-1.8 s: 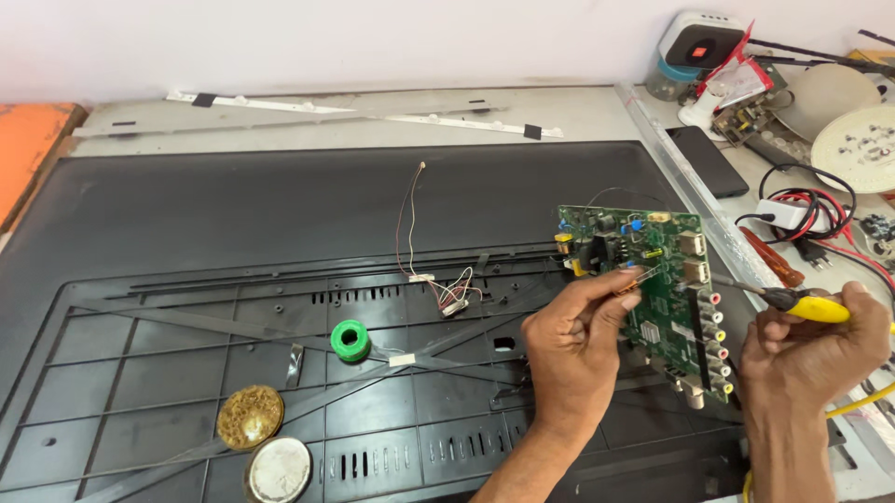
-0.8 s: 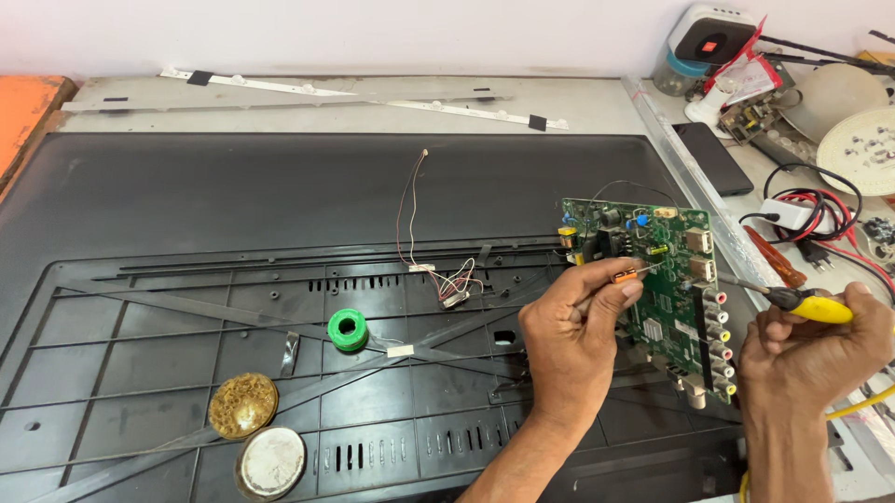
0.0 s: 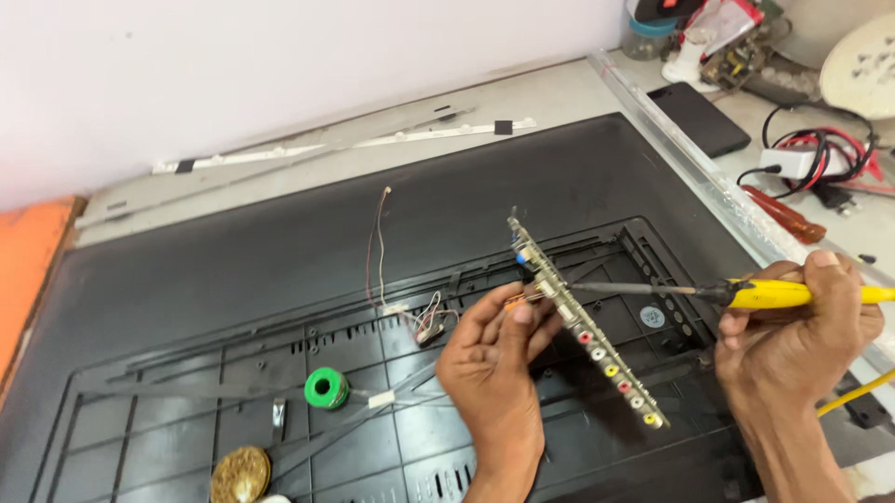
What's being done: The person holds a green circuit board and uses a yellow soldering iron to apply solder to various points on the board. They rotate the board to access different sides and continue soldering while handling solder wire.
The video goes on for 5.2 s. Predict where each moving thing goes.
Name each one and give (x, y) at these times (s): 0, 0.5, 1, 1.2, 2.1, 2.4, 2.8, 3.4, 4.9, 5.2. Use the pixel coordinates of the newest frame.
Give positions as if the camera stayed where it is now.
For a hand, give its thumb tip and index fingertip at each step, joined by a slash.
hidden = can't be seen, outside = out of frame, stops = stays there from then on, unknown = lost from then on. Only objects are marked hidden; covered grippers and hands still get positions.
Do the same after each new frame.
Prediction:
green circuit board: (582, 321) (571, 327) (568, 329) (568, 330) (570, 336) (566, 334) (565, 332) (565, 332) (603, 310) (601, 313)
yellow soldering iron: (755, 293) (750, 311) (732, 318) (735, 317) (732, 307) (729, 302) (726, 310) (719, 303) (755, 253) (773, 284)
small orange capacitor: (516, 299) hidden hidden hidden hidden hidden hidden hidden (533, 299) (536, 303)
left hand: (520, 306)/(521, 287) (516, 323)/(502, 306) (518, 326)/(503, 309) (518, 328)/(503, 311) (520, 332)/(504, 313) (517, 333)/(500, 312) (518, 332)/(499, 306) (518, 333)/(499, 307) (546, 306)/(538, 287) (546, 309)/(542, 288)
right hand: (826, 256)/(791, 291) (838, 277)/(804, 302) (818, 284)/(771, 320) (819, 282)/(775, 315) (809, 273)/(779, 300) (804, 269)/(780, 296) (778, 287)/(769, 302) (776, 280)/(741, 292) (827, 284)/(785, 260) (725, 347)/(763, 318)

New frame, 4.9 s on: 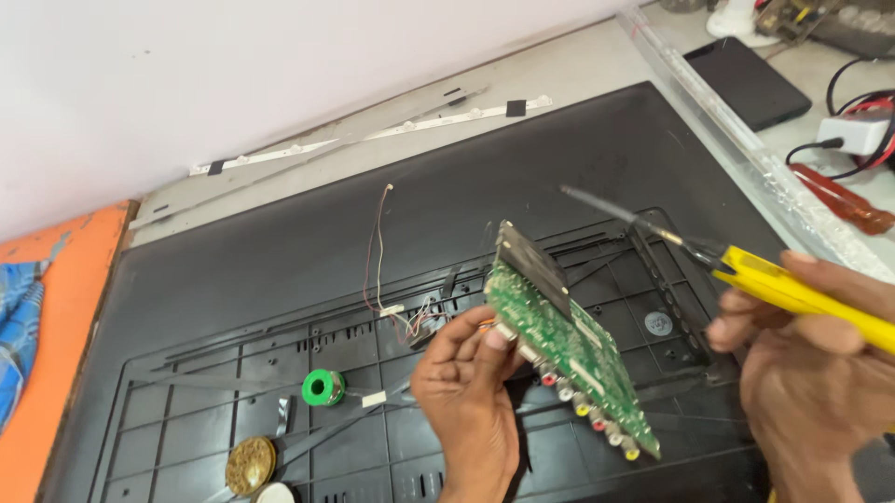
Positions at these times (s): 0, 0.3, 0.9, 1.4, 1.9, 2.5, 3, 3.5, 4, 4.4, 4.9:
green circuit board: (562, 335) (542, 346) (480, 359) (414, 367) (447, 369) (438, 345) (428, 343) (429, 348) (463, 348) (478, 347) (474, 355)
yellow soldering iron: (748, 272) (716, 330) (612, 397) (441, 462) (518, 454) outside outside outside (685, 394) (674, 406) (665, 402)
small orange capacitor: (487, 323) (478, 331) (436, 342) hidden hidden hidden hidden hidden hidden hidden hidden
left hand: (498, 331)/(494, 309) (486, 338)/(486, 315) (438, 352)/(446, 324) (413, 342)/(419, 319) (429, 354)/(426, 325) (399, 338)/(405, 320) (397, 344)/(407, 327) (393, 335)/(399, 314) (424, 353)/(420, 318) (436, 360)/(435, 315) (433, 346)/(438, 319)
right hand: (828, 318)/(791, 281) (658, 400)/(709, 369) (523, 423)/(580, 459) (360, 464)/outside (428, 498)/(471, 496) outside outside outside/(493, 492) (762, 413)/(706, 398) (737, 419)/(692, 397) (724, 412)/(688, 397)

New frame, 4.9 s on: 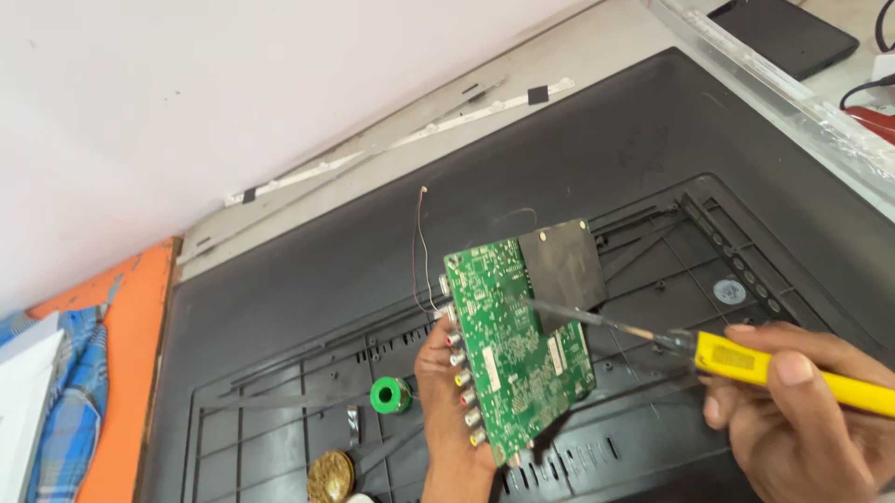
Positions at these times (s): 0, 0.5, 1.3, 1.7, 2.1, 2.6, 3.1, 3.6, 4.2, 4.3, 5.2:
green circuit board: (522, 335) (522, 335) (522, 336) (523, 336) (525, 336) (522, 332) (521, 334) (522, 334) (523, 333) (528, 335) (590, 335)
yellow soldering iron: (724, 356) (715, 354) (709, 354) (710, 354) (712, 356) (712, 351) (711, 355) (712, 357) (678, 346) (662, 360) (760, 361)
left hand: (480, 333)/(481, 305) (488, 337)/(475, 308) (486, 332)/(476, 306) (485, 334)/(475, 306) (487, 335)/(479, 306) (478, 325)/(479, 301) (480, 330)/(475, 305) (475, 325)/(478, 304) (487, 326)/(478, 297) (490, 326)/(482, 299) (549, 308)/(547, 283)
right hand: (790, 358)/(748, 348) (776, 353)/(733, 339) (767, 353)/(727, 342) (770, 353)/(730, 345) (771, 357)/(733, 347) (772, 349)/(731, 340) (773, 346)/(734, 337) (775, 350)/(735, 343) (629, 455)/(661, 384) outside/(621, 418) (680, 460)/(757, 417)

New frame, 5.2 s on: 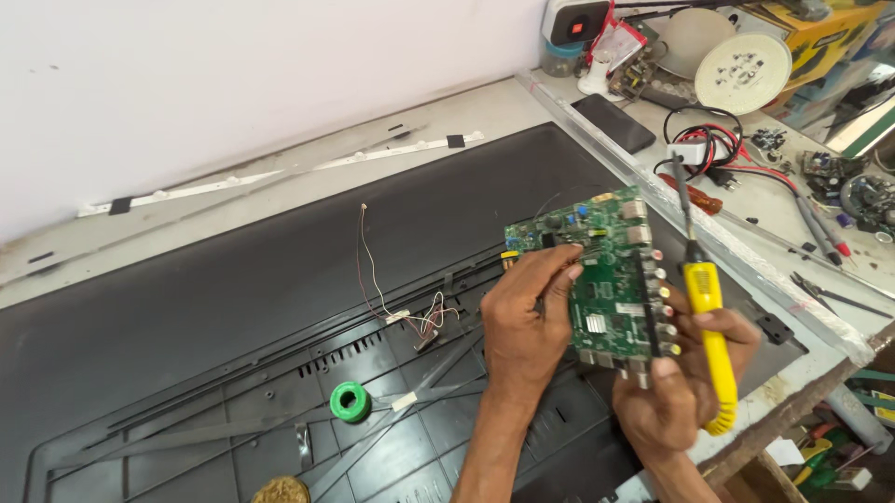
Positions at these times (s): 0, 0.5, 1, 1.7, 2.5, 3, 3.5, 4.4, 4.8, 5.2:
green circuit board: (598, 286) (597, 268) (594, 267) (595, 267) (592, 268) (563, 282) (549, 290) (528, 298) (495, 295) (477, 319)
yellow soldering iron: (702, 285) (712, 276) (715, 273) (720, 272) (720, 273) (699, 296) (681, 307) (654, 312) (624, 440) (588, 335)
small orange capacitor: (571, 263) (579, 257) hidden hidden hidden (524, 259) (513, 264) (482, 275) (440, 330) (330, 423)
left hand: (575, 265)/(573, 246) (586, 261)/(581, 243) (576, 255)/(576, 238) (576, 255)/(573, 235) (571, 254)/(570, 235) (537, 260)/(529, 240) (523, 272)/(507, 246) (494, 280)/(484, 262) (441, 341)/(436, 327) outside
right hand: (665, 363)/(700, 324) (697, 342)/(724, 305) (701, 337)/(716, 311) (700, 336)/(735, 305) (697, 342)/(731, 314) (664, 360)/(705, 349) (642, 372)/(693, 350) (619, 372)/(664, 356) (562, 353)/(548, 317) (565, 362)/(558, 332)

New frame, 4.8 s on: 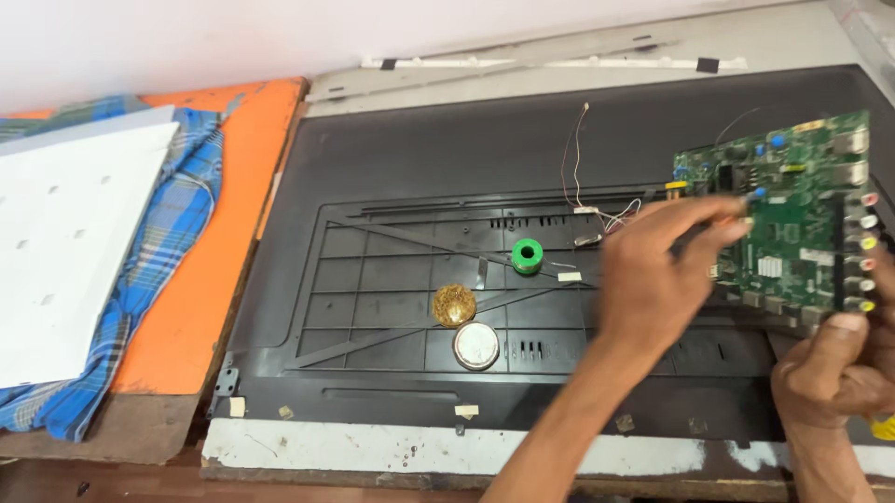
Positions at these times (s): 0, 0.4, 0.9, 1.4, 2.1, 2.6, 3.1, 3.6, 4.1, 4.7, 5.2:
green circuit board: (783, 224) (753, 235) (762, 236) (755, 240) (743, 236) (812, 240) (795, 228) (798, 228) (799, 226) (788, 233) (797, 235)
yellow soldering iron: (885, 426) outside outside outside outside outside outside outside outside outside outside
small orange capacitor: (727, 218) (579, 257) (443, 293) (444, 292) (516, 262) (777, 219) (761, 205) (764, 198) (766, 198) (740, 192) (724, 194)
left hand: (724, 228)/(722, 215) (458, 284)/(450, 269) (448, 292)/(443, 280) (450, 291)/(446, 278) (527, 268)/(521, 247) (786, 228)/(780, 207) (770, 216)/(767, 197) (774, 206)/(770, 189) (776, 205)/(774, 190) (749, 197)/(746, 180) (735, 200)/(724, 189)
right hand: (845, 310)/(846, 269) (852, 316)/(858, 284) (876, 319)/(868, 299) (868, 319)/(870, 317) (873, 320)/outside outside outside outside outside (845, 349)/outside outside

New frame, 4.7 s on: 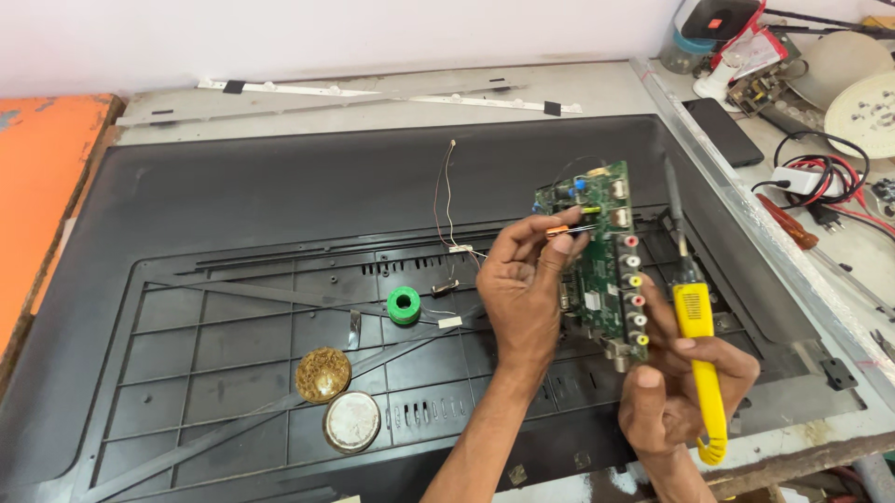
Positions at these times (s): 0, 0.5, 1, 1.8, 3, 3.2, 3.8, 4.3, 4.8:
green circuit board: (598, 265) (605, 267) (582, 271) (581, 276) (585, 278) (584, 278) (590, 275) (592, 274) (599, 274)
yellow soldering iron: (692, 307) (711, 281) (769, 258) (731, 283) (725, 281) (724, 280) (729, 280) (732, 282) (730, 272)
small orange capacitor: (558, 231) (547, 233) (539, 236) hidden (541, 241) (540, 239) (546, 236) (548, 236) (554, 234)
left hand: (566, 236)/(561, 219) (556, 238)/(547, 227) (553, 244)/(539, 232) (556, 255)/(536, 237) (556, 250)/(541, 237) (555, 252)/(540, 237) (561, 245)/(545, 232) (565, 244)/(549, 232) (565, 241)/(554, 231)
right hand: (653, 365)/(694, 345) (728, 353)/(730, 280) (822, 270)/(778, 256) (778, 283)/(735, 271) (770, 274)/(727, 268) (769, 272)/(728, 267) (770, 286)/(736, 271) (773, 288)/(738, 274) (779, 274)/(733, 268)

